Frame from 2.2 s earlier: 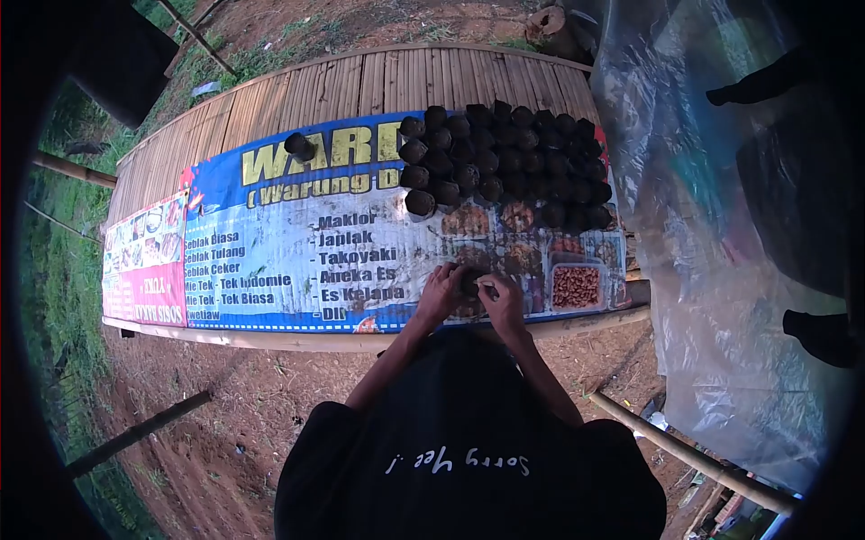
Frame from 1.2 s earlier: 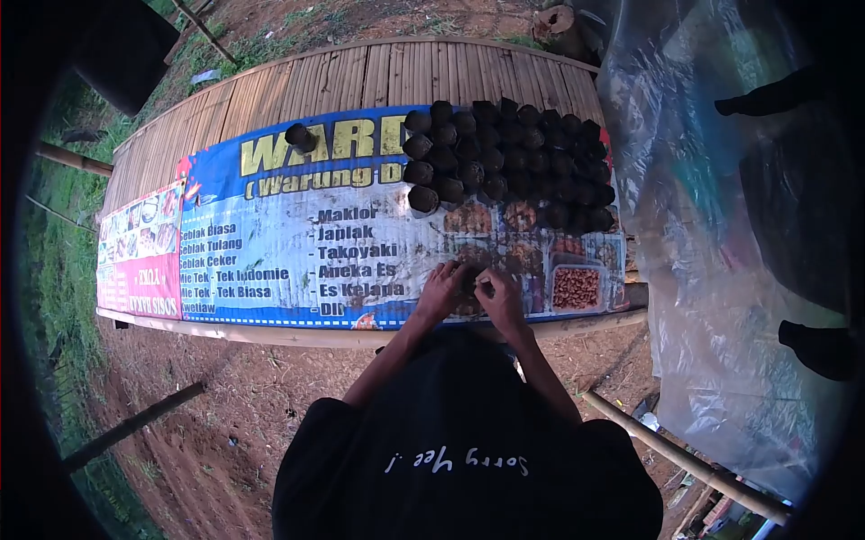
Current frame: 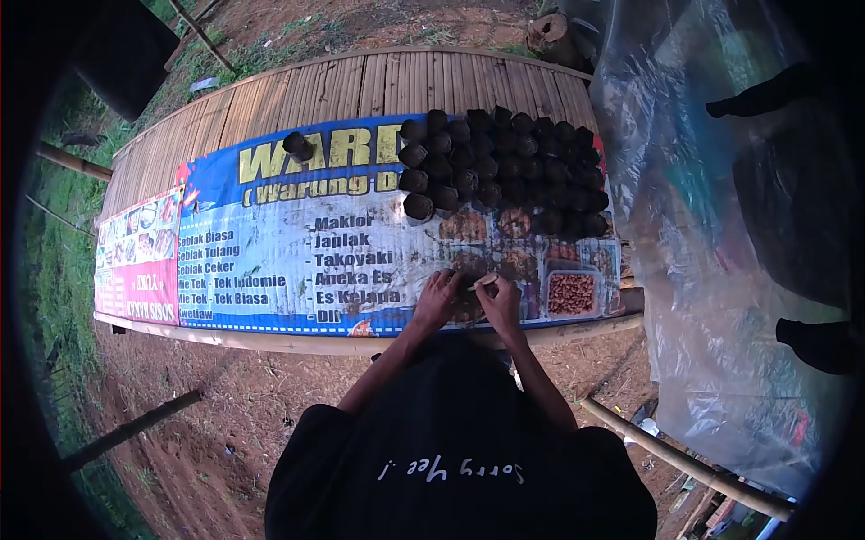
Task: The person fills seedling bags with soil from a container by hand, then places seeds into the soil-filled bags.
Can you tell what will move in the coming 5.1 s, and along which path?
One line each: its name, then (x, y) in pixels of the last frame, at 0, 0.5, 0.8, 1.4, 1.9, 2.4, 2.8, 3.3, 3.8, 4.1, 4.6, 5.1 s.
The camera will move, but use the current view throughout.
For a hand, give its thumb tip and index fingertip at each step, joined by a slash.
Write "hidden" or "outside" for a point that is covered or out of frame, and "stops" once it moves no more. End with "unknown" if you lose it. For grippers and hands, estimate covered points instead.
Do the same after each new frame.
small thin wooden stick: (477, 285) (478, 285) (478, 285) (478, 283) hidden hidden hidden hidden (514, 262) hidden hidden hidden
left hand: (461, 304)/(462, 273) (462, 303)/(463, 273) (462, 304)/(463, 273) (460, 303)/(461, 273) (460, 303)/(461, 273) (459, 305)/(459, 273) (460, 304)/(460, 274) (462, 303)/(461, 274) (456, 303)/(457, 273) (436, 294)/(439, 278) (431, 289)/(441, 268) (429, 287)/(434, 269)
right hand: (478, 283)/(481, 283) (479, 288)/(481, 286) (476, 289)/(478, 286) (480, 286)/(483, 282) (477, 293)/(478, 288) (475, 294)/(476, 289) (474, 293)/(477, 288) (474, 294)/(475, 288) (514, 260)/(521, 257) (540, 263)/(558, 253) (568, 293)/(575, 282) (578, 291)/(581, 285)

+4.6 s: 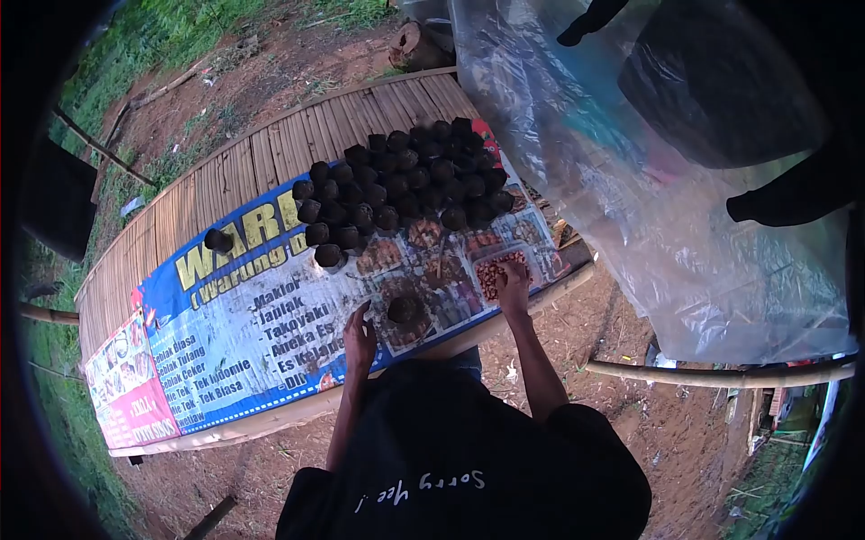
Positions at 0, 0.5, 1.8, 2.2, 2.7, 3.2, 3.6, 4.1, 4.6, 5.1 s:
left hand: (367, 323)/(367, 302) (365, 323)/(362, 305) (391, 328)/(384, 300) (388, 326)/(381, 301) (387, 327)/(380, 303) (386, 330)/(378, 304) (385, 330)/(376, 304) (385, 332)/(376, 307) (383, 331)/(374, 305) (380, 308)/(375, 305)
right hand: (501, 275)/(503, 263) (509, 270)/(509, 263) (400, 314)/(400, 310) (402, 310)/(399, 305) (402, 313)/(402, 306) (396, 309)/(399, 305) (398, 309)/(399, 304) (400, 309)/(401, 289) (400, 308)/(398, 295) (405, 299)/(405, 286)

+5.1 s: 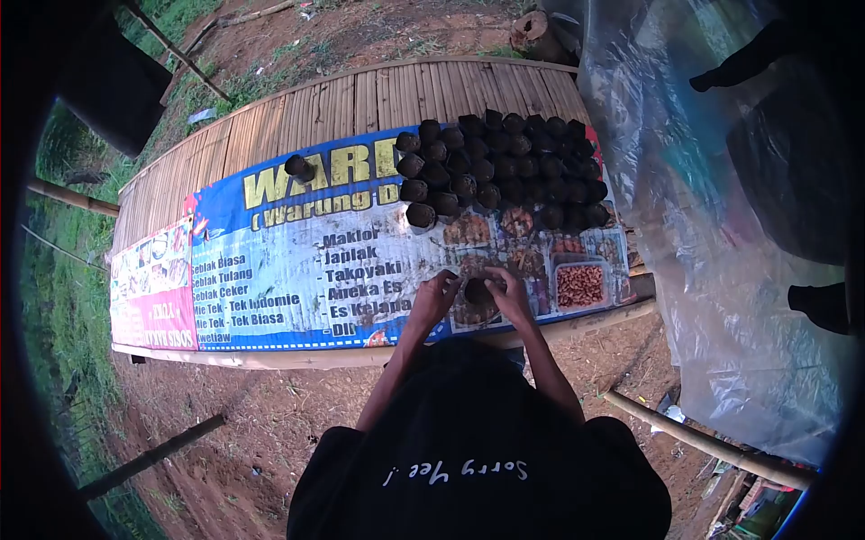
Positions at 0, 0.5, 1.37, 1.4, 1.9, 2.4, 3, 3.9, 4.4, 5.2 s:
left hand: (461, 283)/(455, 278) (463, 292)/(460, 291) (459, 292)/(454, 291) (458, 292)/(454, 291) (464, 296)/(452, 294) (458, 295)/(453, 293) (465, 292)/(459, 290) (465, 288)/(460, 284) (474, 273)/(469, 268) (476, 281)/(463, 284)
right hand: (487, 281)/(489, 269) (488, 288)/(495, 289) (485, 292)/(489, 295) (485, 293)/(489, 295) (485, 293)/(492, 292) (484, 297)/(489, 296) (486, 292)/(490, 294) (490, 288)/(496, 289) (493, 283)/(497, 284) (492, 274)/(503, 275)

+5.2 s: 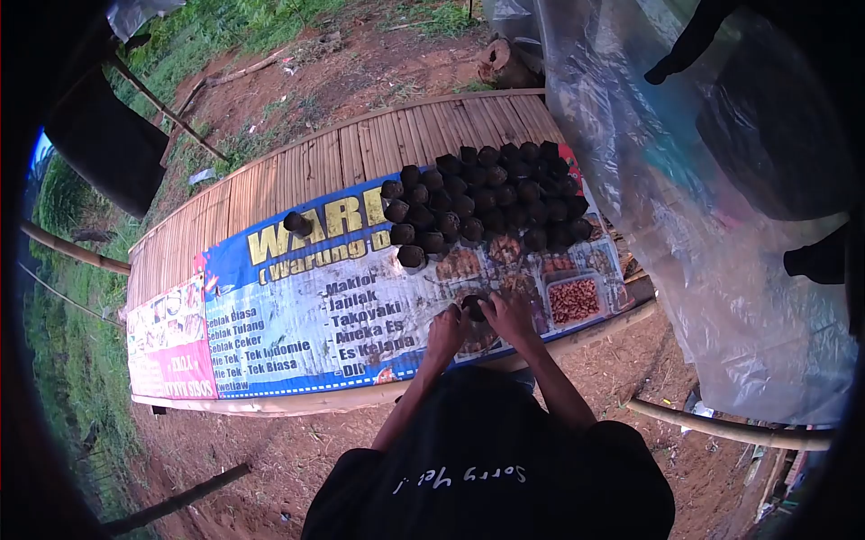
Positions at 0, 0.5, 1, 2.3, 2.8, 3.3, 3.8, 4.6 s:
right hand: (483, 302)/(494, 302) (487, 307)/(492, 304) (484, 312)/(490, 314) stops

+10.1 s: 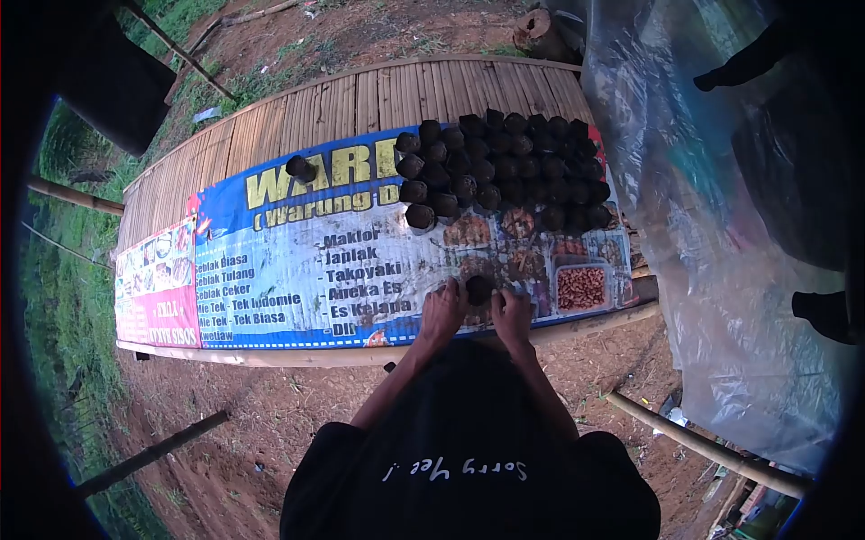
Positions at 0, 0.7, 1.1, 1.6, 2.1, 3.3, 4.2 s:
right hand: (492, 294)/(498, 295) (488, 285)/(494, 285) (486, 295)/(492, 296) (481, 285)/(493, 286) (485, 286)/(492, 284) (495, 283)/(500, 283) (490, 283)/(498, 276)

